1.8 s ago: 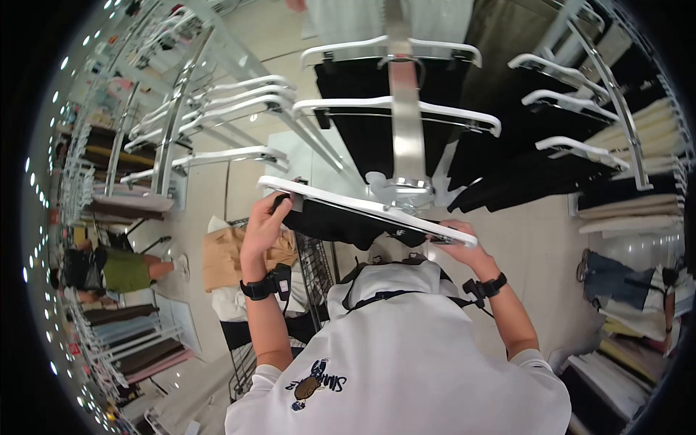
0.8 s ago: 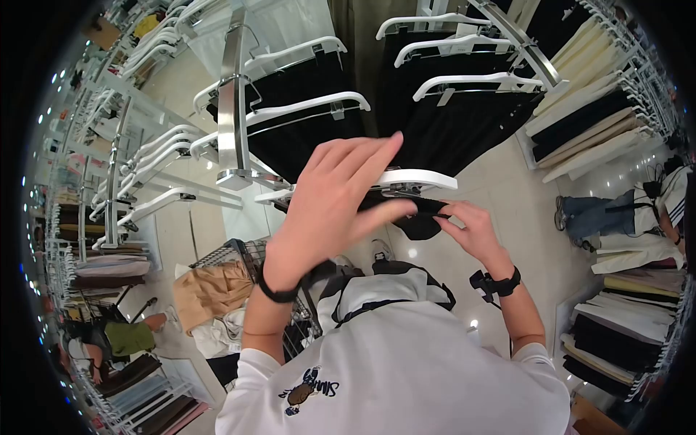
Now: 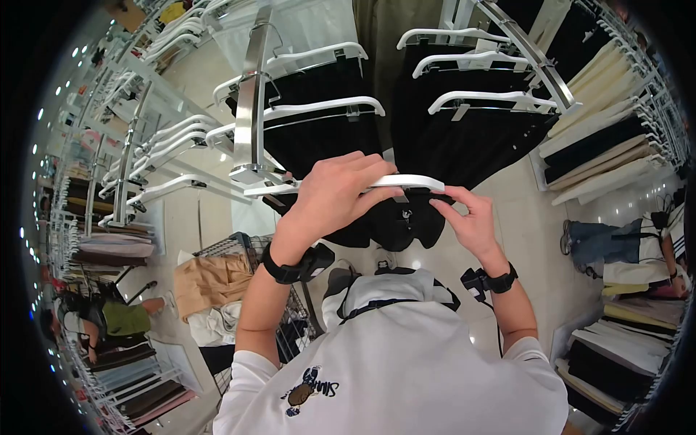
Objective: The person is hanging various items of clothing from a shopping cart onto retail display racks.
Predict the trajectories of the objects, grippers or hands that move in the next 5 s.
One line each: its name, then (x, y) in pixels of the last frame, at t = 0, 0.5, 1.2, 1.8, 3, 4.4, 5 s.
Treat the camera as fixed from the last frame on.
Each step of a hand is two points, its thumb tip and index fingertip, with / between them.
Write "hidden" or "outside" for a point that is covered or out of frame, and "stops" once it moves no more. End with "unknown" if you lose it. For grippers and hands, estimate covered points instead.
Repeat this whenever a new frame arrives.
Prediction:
white clip hanger: (346, 182) (335, 182) (305, 184) (250, 198) (242, 199) (328, 187) (318, 192)
black trousers: (375, 221) (369, 215) (311, 219) (240, 237) (230, 221) (364, 221) (359, 230)
left hand: (395, 192)/(387, 172) (389, 188)/(379, 168) (252, 216)/(244, 205) (232, 221)/(231, 213) (204, 218)/(195, 220) (394, 190)/(377, 179) (381, 196)/(377, 173)
right hand: (434, 202)/(435, 185) (421, 192)/(422, 177) (412, 202)/(419, 199) (219, 219)/(213, 199) (238, 249)/(229, 236) (394, 203)/(394, 193) (391, 208)/(390, 187)

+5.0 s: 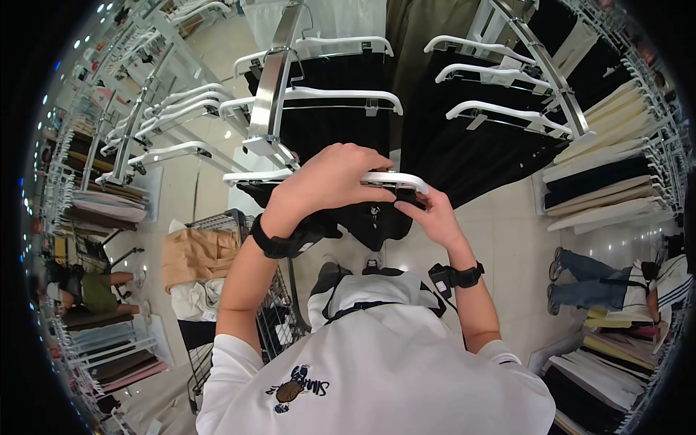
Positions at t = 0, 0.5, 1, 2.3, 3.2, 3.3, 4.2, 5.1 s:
white clip hanger: (326, 177) (317, 175) (309, 176) (317, 172) (307, 167) (302, 168) (279, 176) (299, 171)
black trousers: (362, 221) (354, 214) (351, 211) (360, 204) (258, 218) (252, 217) (223, 201) (256, 205)
left hand: (390, 189)/(389, 167) (374, 187)/(367, 175) (360, 189)/(354, 177) (393, 180)/(382, 163) (239, 189)/(241, 178) (239, 190)/(242, 180) (198, 186)/(213, 169) (224, 161)/(256, 186)
right hand: (396, 204)/(397, 184) (403, 174)/(379, 170) (395, 163)/(371, 176) (397, 185)/(397, 175) (233, 193)/(229, 166) (230, 188)/(236, 169) (236, 221)/(225, 206) (276, 184)/(273, 178)

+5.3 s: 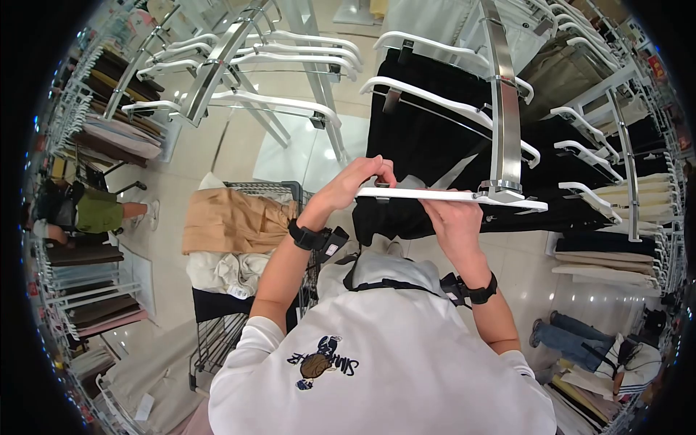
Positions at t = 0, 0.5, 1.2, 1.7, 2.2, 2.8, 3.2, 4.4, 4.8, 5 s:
white clip hanger: (457, 197) (448, 199) (438, 192) (445, 192) (448, 193) (441, 198) (443, 198) (437, 196) stops
black trousers: (407, 219) (394, 216) (397, 224) (462, 219) (471, 226) (390, 231) (393, 227) (393, 235) (389, 229) (397, 232)
left hand: (379, 151)/(392, 188) (345, 206)/(356, 195) (346, 195)/(347, 188) (312, 161)/(346, 163) (331, 152)/(358, 150) (356, 164)/(381, 170) (351, 165)/(375, 173) (350, 204)/(349, 196) (347, 204)/(345, 195) (344, 199)/(341, 191)
right hand: (424, 198)/(421, 189) (383, 219)/(383, 185) (366, 197)/(380, 182) (370, 196)/(376, 175) (377, 189)/(369, 177) (367, 161)/(370, 173) (366, 172)/(372, 176) (364, 206)/(377, 197) (359, 205)/(375, 193) (361, 207)/(376, 188)

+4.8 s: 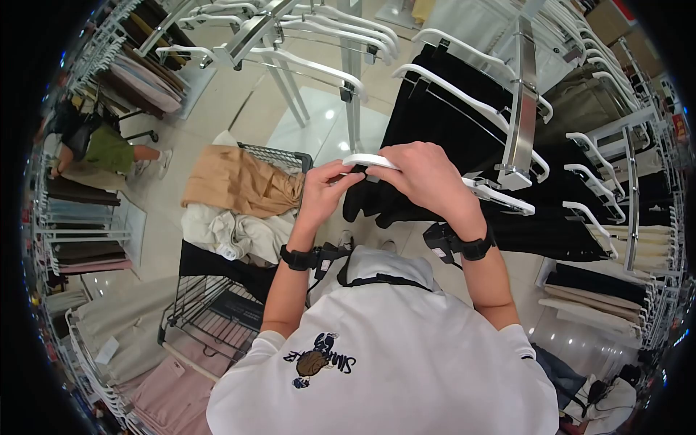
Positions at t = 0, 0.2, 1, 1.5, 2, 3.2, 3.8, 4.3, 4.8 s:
white clip hanger: (446, 179) (447, 180) (484, 181) (530, 194) (506, 186) (482, 177) (476, 161) (519, 199) (504, 228)
black trousers: (395, 203) (396, 208) (425, 202) (454, 211) (436, 202) (434, 200) (422, 191) (449, 208) (455, 247)
white clip hanger: (483, 109) (483, 109) (483, 109) (483, 109) (483, 109) (483, 109) (483, 109) (483, 109) (469, 184)
left hand: (358, 175)/(358, 167) (356, 169)/(355, 162) (367, 148)/(375, 122) (465, 102)/(472, 78) (387, 88)/(399, 89) (382, 109)/(402, 105) (337, 121)/(353, 109) (450, 110)/(459, 87) (465, 157)/(461, 146)
right hand: (372, 171)/(388, 166) (373, 175)/(390, 160) (497, 201)/(503, 190) (539, 226)/(544, 219) (517, 204)/(524, 194) (506, 197)/(513, 192) (498, 183)/(501, 174) (528, 231)/(529, 232) (518, 251)/(516, 256)

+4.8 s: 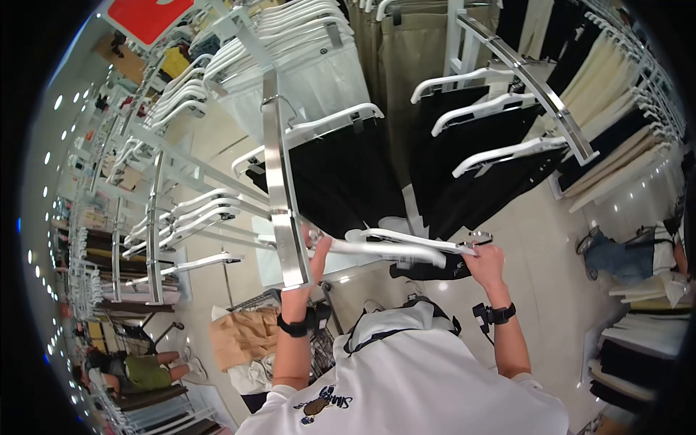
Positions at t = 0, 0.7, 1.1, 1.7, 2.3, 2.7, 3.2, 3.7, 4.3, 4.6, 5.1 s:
white clip hanger: (426, 244) (301, 178) (312, 173) stops
black trousers: (430, 269) (348, 215) (351, 242) stops
white clip hanger: (353, 248) (329, 277) (327, 253) stops
black trousers with paper tags: (252, 402) (252, 402) (252, 402) (252, 402) (245, 429) (275, 366) (333, 319) (386, 335) (371, 334) (375, 331) (364, 334)
left hand: (324, 240)/(314, 235) (331, 280)/(320, 272) (293, 311)/(266, 300) (284, 387)/(282, 393) (252, 423)/(249, 413) outside (267, 366)/(269, 353) (392, 378)/(364, 351) (327, 340)/(345, 322) (326, 343)/(350, 324) (314, 347)/(333, 328)
right hand: (462, 244)/(467, 247) (338, 173)/(339, 163) (355, 170)/(335, 156) (344, 401)/(320, 379) (291, 372)/(283, 362) (276, 400)/(257, 392) (357, 331)/(342, 331) (385, 316)/(364, 328) (403, 361)/(398, 332) (432, 319)/(423, 301) (419, 314)/(415, 301)

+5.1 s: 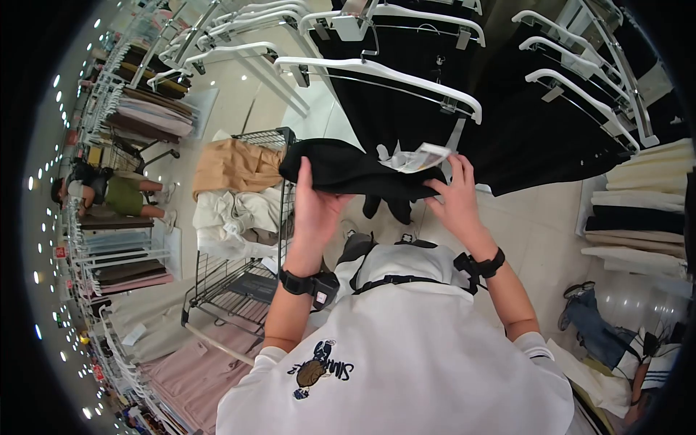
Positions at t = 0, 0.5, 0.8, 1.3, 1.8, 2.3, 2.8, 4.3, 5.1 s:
white clip hanger: (377, 69) (377, 69) (377, 69) (377, 69) (377, 69) (377, 69) (377, 69) (304, 72) (284, 65)
black trousers with paper tags: (364, 174) (387, 234) (387, 242) (389, 200) (372, 153) (321, 176) (328, 175) (244, 105) (238, 103)
left hand: (304, 155)/(336, 149) (343, 278)/(344, 255) (345, 284)/(353, 264) (316, 200)/(319, 195) (278, 142)/(304, 129) (259, 214)/(279, 201) (284, 192)/(293, 178) (243, 118)/(247, 104) (235, 95)/(242, 83)
right hand: (427, 198)/(431, 180) (465, 275)/(469, 268) (462, 275)/(469, 267) (472, 187)/(478, 177) (463, 154)/(470, 147) (417, 248)/(413, 235) (424, 231)/(424, 220) (249, 78)/(265, 72) (235, 72)/(247, 64)

